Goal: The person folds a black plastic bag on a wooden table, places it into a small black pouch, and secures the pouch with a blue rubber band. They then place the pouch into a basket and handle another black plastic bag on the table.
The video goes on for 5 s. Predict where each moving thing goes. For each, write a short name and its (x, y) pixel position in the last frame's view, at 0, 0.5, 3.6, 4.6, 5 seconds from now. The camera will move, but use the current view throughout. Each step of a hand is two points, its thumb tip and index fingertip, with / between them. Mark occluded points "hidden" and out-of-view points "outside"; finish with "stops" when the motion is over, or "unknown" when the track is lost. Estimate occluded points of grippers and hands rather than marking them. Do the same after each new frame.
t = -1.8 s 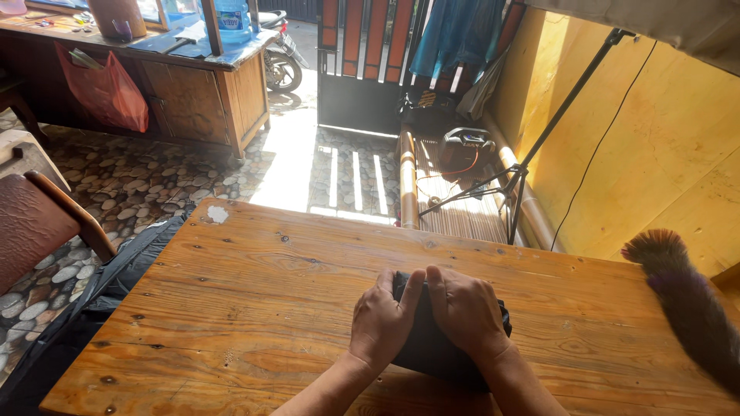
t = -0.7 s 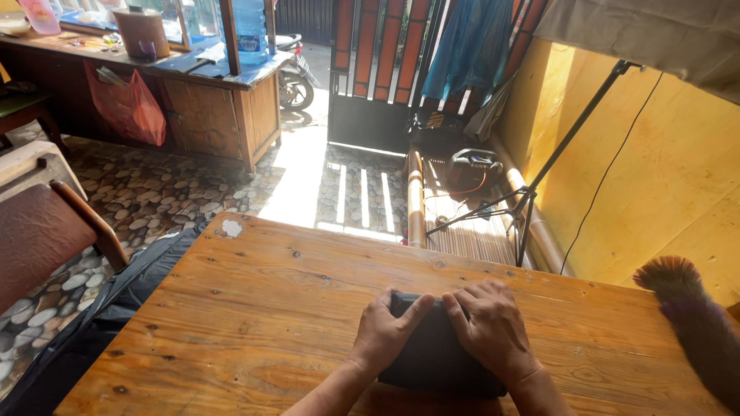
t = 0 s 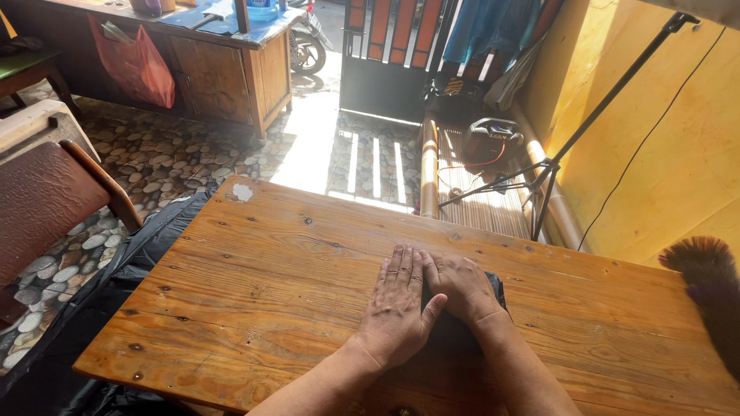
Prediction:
folded black plastic bag: (451, 317) (443, 317) (399, 276) (509, 302) (516, 292)
black pouch with blue zipper: hidden hidden (158, 356) (357, 240) (396, 236)
left hand: (443, 300)/(419, 255) (440, 305)/(412, 260) (205, 269)/(192, 283) (418, 208)/(410, 203) (468, 220)/(452, 217)
right hand: (424, 259)/(420, 266) (418, 262)/(417, 261) (381, 221)/(393, 227) (492, 286)/(503, 243) (496, 281)/(511, 240)

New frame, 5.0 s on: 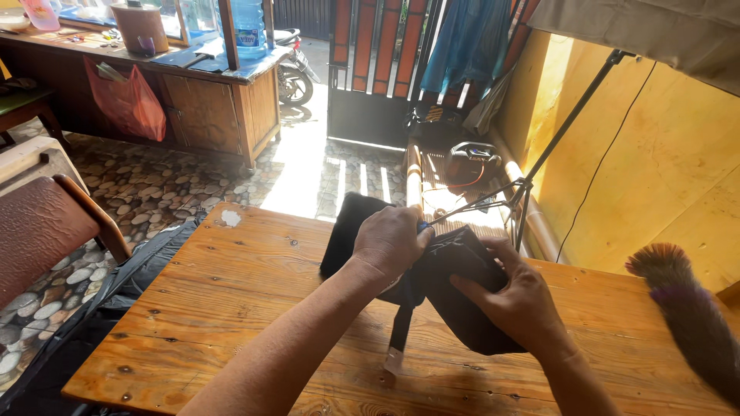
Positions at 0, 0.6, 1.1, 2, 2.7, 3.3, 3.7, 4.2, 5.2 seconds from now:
folded black plastic bag: (472, 291) (458, 292) (456, 309) (430, 316) hidden hidden hidden hidden hidden
black pouch with blue zipper: (368, 248) (388, 204) (400, 188) (444, 237) (455, 280) (447, 289) (445, 289) (429, 257) (433, 286)
left hand: (430, 231)/(417, 229) (446, 230)/(439, 225) (454, 267)/(469, 241) (438, 289)/(424, 257) (426, 324)/(419, 264) (424, 315)/(417, 291) (425, 307)/(416, 288) (420, 282)/(417, 282) (408, 260)/(393, 261)
right hand: (453, 282)/(466, 246) (434, 279)/(444, 245) (459, 271)/(462, 245) (459, 305)/(477, 255) (456, 328)/(462, 285) (447, 316)/(449, 303) (447, 312)/(451, 302) (452, 300)/(459, 272) (471, 302)/(466, 282)

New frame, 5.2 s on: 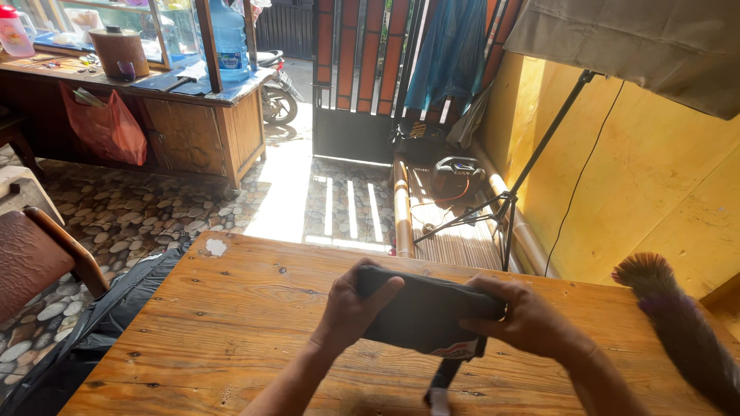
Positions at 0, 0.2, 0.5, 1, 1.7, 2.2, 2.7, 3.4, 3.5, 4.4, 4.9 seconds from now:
black pouch with blue zipper: (425, 312) (448, 328) (432, 318) (418, 322) (416, 324) (413, 324) (418, 325) (412, 324) (409, 324) (403, 330) (407, 333)
left hand: (400, 286)/(385, 288) (431, 342)/(418, 268) (434, 327)/(424, 301) (416, 318)/(416, 289) (423, 308)/(420, 270) (422, 297)/(416, 293) (419, 299)/(413, 303) (407, 291)/(397, 264) (406, 290)/(402, 273) (410, 290)/(412, 277) (387, 304)/(401, 295)
right hand: (464, 326)/(459, 306) (487, 322)/(476, 308) (460, 321)/(443, 255) (457, 313)/(450, 280) (453, 303)/(448, 292) (454, 305)/(448, 296) (437, 310)/(447, 264) (436, 292)/(434, 285) (434, 292)/(434, 288) (420, 294)/(410, 273) (382, 302)/(373, 295)

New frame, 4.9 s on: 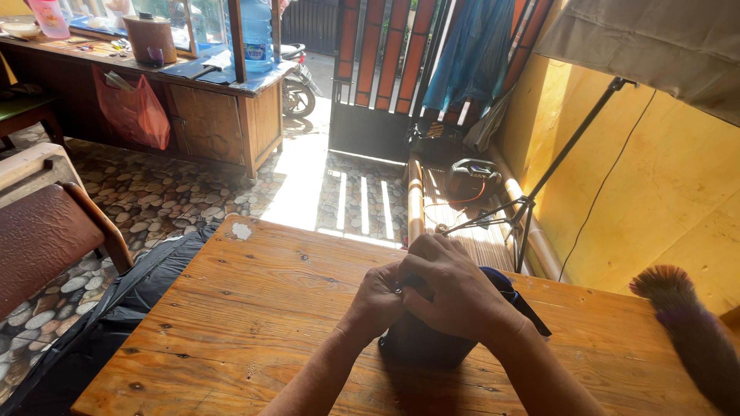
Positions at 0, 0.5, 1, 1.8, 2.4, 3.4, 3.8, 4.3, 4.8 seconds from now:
left hand: (412, 296)/(427, 288) (418, 295)/(425, 289) (422, 294)/(434, 280) (416, 285)/(425, 257) (415, 281)/(413, 273) (413, 281)/(414, 274) (409, 275)/(409, 281) (416, 278)/(414, 278) (421, 288)/(427, 266)
right hand: (411, 292)/(403, 285) (407, 299)/(405, 291) (403, 303)/(417, 298) (420, 270)/(427, 273) (430, 266)/(442, 277) (416, 266)/(426, 274) (430, 260)/(440, 270) (431, 293)/(439, 276) (433, 284)/(434, 278)

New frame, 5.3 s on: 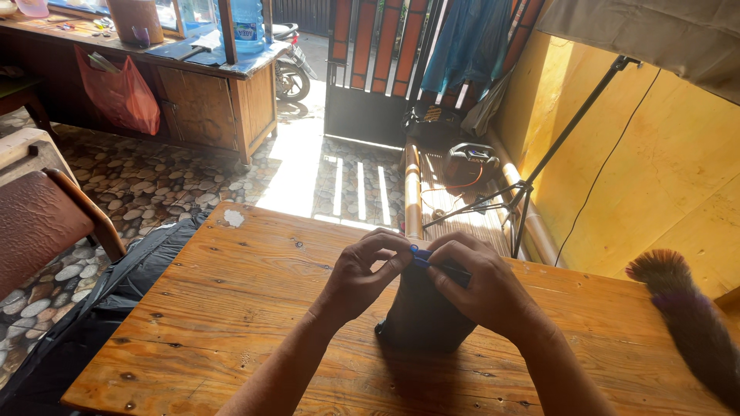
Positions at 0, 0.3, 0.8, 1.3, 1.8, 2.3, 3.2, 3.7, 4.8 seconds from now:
black pouch with blue zipper: (428, 305) (426, 305) (423, 305) (417, 305) (415, 304) (414, 305) (416, 302) (415, 297) (421, 303)
left hand: (406, 255)/(416, 247) (408, 255)/(415, 246) (410, 268)/(414, 254) (407, 264)/(407, 260) (406, 259)/(407, 256) (410, 262)/(411, 256) (397, 262)/(399, 261) (386, 258)/(388, 254) (438, 276)/(425, 270)
right hand: (428, 271)/(427, 266) (430, 269)/(422, 251) (424, 264)/(420, 252) (411, 258)/(416, 256) (403, 240)/(416, 250) (417, 236)/(422, 248) (433, 241)/(441, 252) (446, 263)/(449, 258) (459, 276)/(452, 268)

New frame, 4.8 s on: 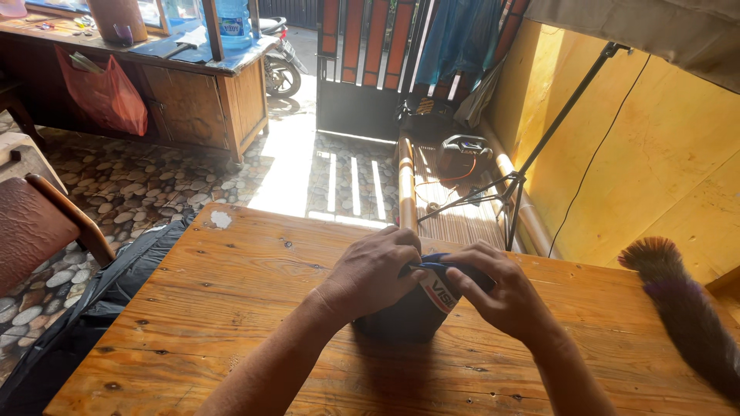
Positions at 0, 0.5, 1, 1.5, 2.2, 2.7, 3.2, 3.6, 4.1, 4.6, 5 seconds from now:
black pouch with blue zipper: (410, 302) (410, 300) (409, 299) (408, 299) (402, 297) (399, 295) (400, 292) (405, 294) (404, 293) (460, 296) (467, 304)
left hand: (427, 273)/(414, 268) (430, 277)/(421, 262) (424, 266)/(418, 258) (419, 265)/(419, 259) (418, 258)/(418, 248) (414, 259)/(416, 249) (405, 257)/(405, 247) (406, 256)/(407, 248) (416, 261)/(416, 249) (448, 271)/(429, 271) (447, 256)/(426, 275)
right hand: (449, 273)/(441, 265) (452, 274)/(450, 274) (452, 270)/(450, 261) (445, 268)/(439, 253) (423, 265)/(427, 245) (418, 250)/(429, 257) (463, 251)/(474, 259) (472, 253)/(476, 260) (436, 288)/(450, 237) (482, 268)/(489, 289) (502, 269)/(499, 300)

